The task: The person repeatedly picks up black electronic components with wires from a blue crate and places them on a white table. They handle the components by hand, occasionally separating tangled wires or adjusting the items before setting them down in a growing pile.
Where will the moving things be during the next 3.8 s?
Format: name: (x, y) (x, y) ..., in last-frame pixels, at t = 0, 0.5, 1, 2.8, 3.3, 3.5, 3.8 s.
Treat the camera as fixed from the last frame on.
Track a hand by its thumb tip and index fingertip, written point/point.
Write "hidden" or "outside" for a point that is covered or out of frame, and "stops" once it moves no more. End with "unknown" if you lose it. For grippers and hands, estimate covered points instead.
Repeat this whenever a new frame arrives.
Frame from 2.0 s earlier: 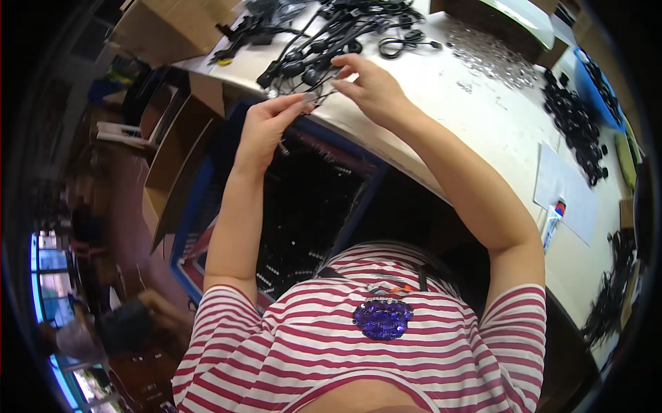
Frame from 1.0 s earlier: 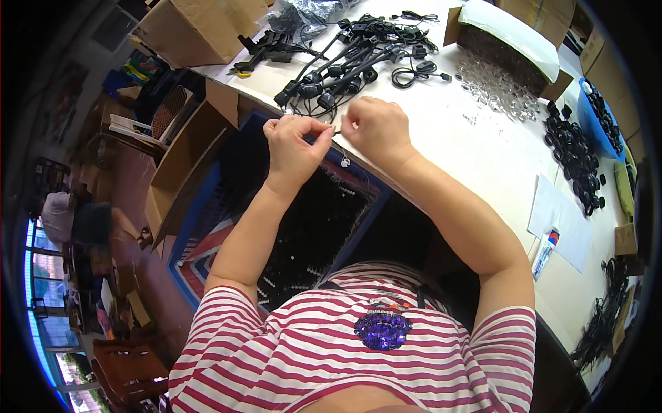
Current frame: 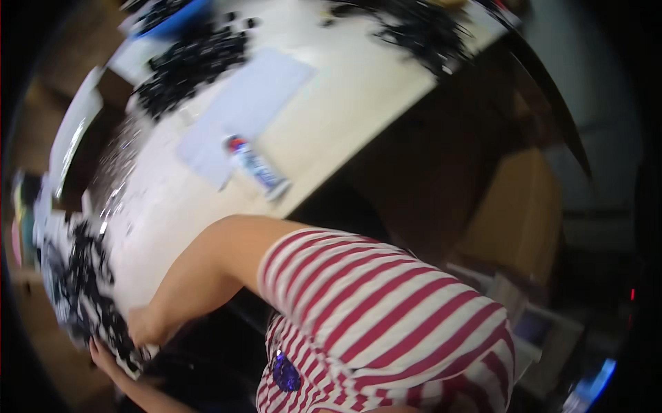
bunch of black wired lamp components: (106, 320) (94, 294) (92, 272) hidden hidden hidden hidden
bunch of black wired lamp components: hidden hidden hidden (296, 325) (283, 330) (275, 329) (270, 337)
left hand: (94, 325)/(93, 323) (107, 298)/(85, 300) (100, 281)/(87, 282) (303, 321)/(305, 325) (286, 330)/(290, 329) (279, 329)/(284, 331) (275, 330)/(280, 330)
right hand: (151, 333)/(145, 332) (148, 322)/(143, 317) (155, 328)/(150, 326) unknown

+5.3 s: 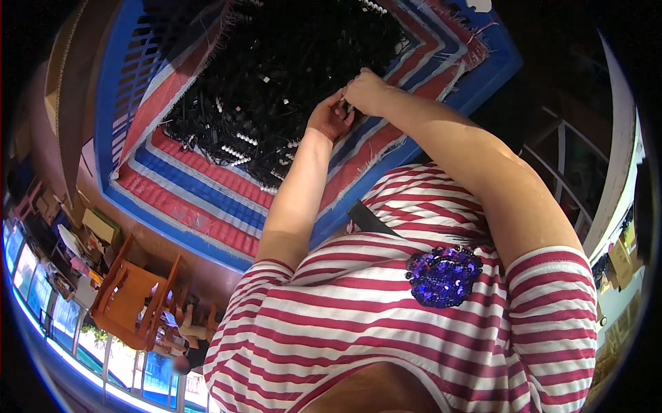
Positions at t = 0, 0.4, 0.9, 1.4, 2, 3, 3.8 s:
bunch of black wired lamp components: (331, 88) (330, 82) (344, 77) (341, 79) (355, 55) hidden hidden
left hand: (339, 91)/(343, 95) (306, 69)/(317, 71) (354, 64)/(369, 86) (348, 64)/(352, 77) (367, 69)/(353, 89) unknown
right hand: (356, 100)/(358, 99) (372, 99)/(372, 99) (377, 99)/(375, 99) (390, 98)/(386, 94) (440, 98)/(439, 69) unknown

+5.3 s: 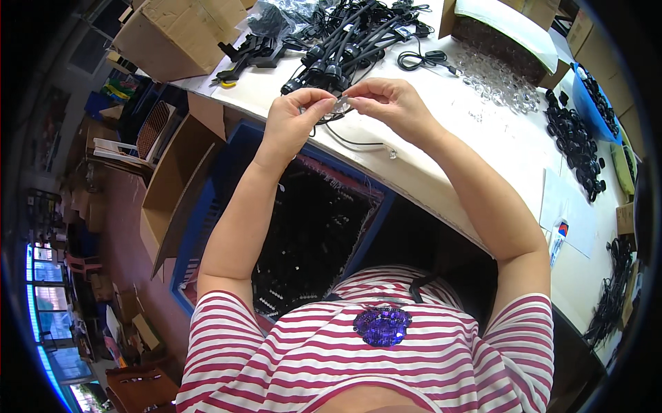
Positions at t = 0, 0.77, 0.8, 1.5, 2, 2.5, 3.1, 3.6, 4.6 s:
bunch of black wired lamp components: (333, 64) (331, 60) (330, 60) (331, 65) (333, 69) (333, 69) (328, 66) (313, 74) (320, 78)
left hand: (332, 104)/(333, 101) (344, 104)/(343, 98) (343, 104)/(343, 99) (337, 105)/(336, 96) (336, 101)/(337, 95) (338, 102)/(339, 97) (328, 97)/(331, 88) (340, 105)/(338, 100) (348, 106)/(349, 99)
right hand: (352, 100)/(349, 97) (357, 94)/(358, 95) (357, 95)/(358, 97) (352, 102)/(352, 97) (352, 97)/(356, 97) (350, 94)/(351, 98) (360, 88)/(358, 75) (356, 95)/(358, 95) (369, 83)/(364, 78)

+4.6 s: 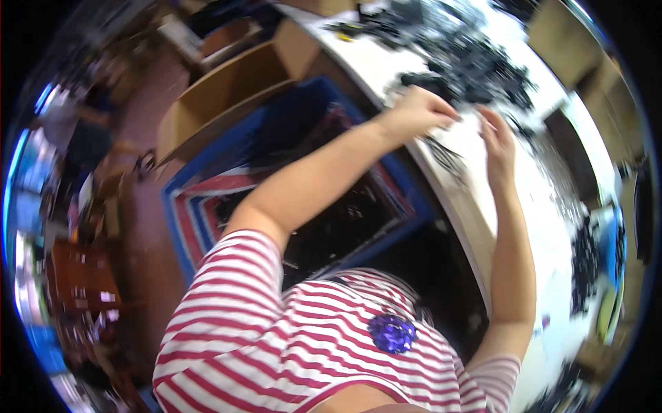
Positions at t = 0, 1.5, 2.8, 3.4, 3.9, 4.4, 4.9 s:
bunch of black wired lamp components: hidden hidden (291, 261) (292, 262) (297, 253) (309, 247) (309, 238)
left hand: (453, 125)/(456, 120) (453, 125)/(445, 122) (294, 266)/(294, 267) (294, 267)/(292, 270) (305, 262)/(306, 264) (322, 257)/(324, 262) (299, 261)/(297, 253)
right hand: (480, 120)/(476, 112) (466, 123)/(467, 124) unknown

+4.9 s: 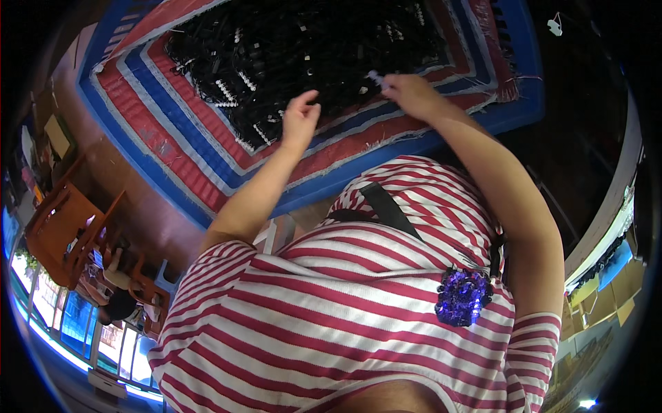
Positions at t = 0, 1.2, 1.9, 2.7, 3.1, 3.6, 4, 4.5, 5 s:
bunch of black wired lamp components: (341, 74) (404, 52) (415, 49) (443, 64) (443, 62) (454, 67) (411, 45) outside hidden
left hand: (321, 108)/(317, 93) (361, 53)/(364, 13) (391, 46)/(394, 27) (397, 59)/(422, 57) (403, 79)/(427, 53) (433, 85)/(435, 79) (420, 62)/(417, 54) outside unknown
right hand: (386, 92)/(387, 89) (476, 58)/(468, 57) (482, 88)/(478, 89) (501, 79)/(493, 76) (500, 65)/(490, 60) (466, 100)/(465, 99) (430, 129)/(426, 102) (466, 211)/(469, 191) (493, 258)/(497, 255)

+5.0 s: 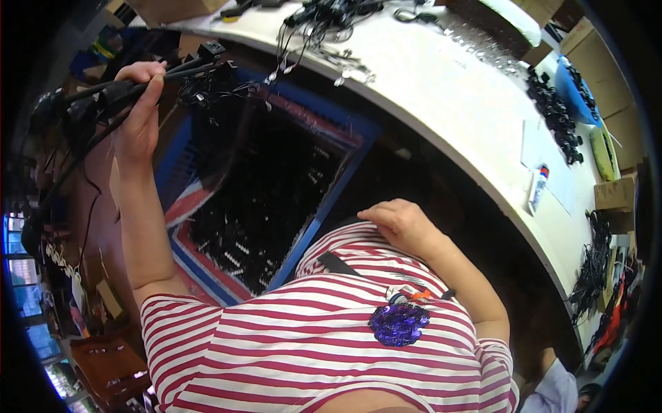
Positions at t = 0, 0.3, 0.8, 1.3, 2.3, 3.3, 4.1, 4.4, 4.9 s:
bunch of black wired lamp components: (93, 105) (203, 20) outside (329, 13) (340, 5) (342, 3) outside outside outside
left hand: (163, 77)/(152, 75) outside outside outside (294, 49)/(296, 48) (302, 26)/(308, 33) (318, 33)/(321, 37) (322, 31)/(325, 33) (329, 30)/(332, 33)
right hand: (378, 223)/(365, 216) (399, 232)/(388, 223) (419, 214)/(407, 201) (429, 177)/(420, 164) (339, 32)/(341, 36) (339, 29)/(338, 37) (343, 31)/(347, 38) (346, 25)/(349, 33) (348, 26)/(352, 34)

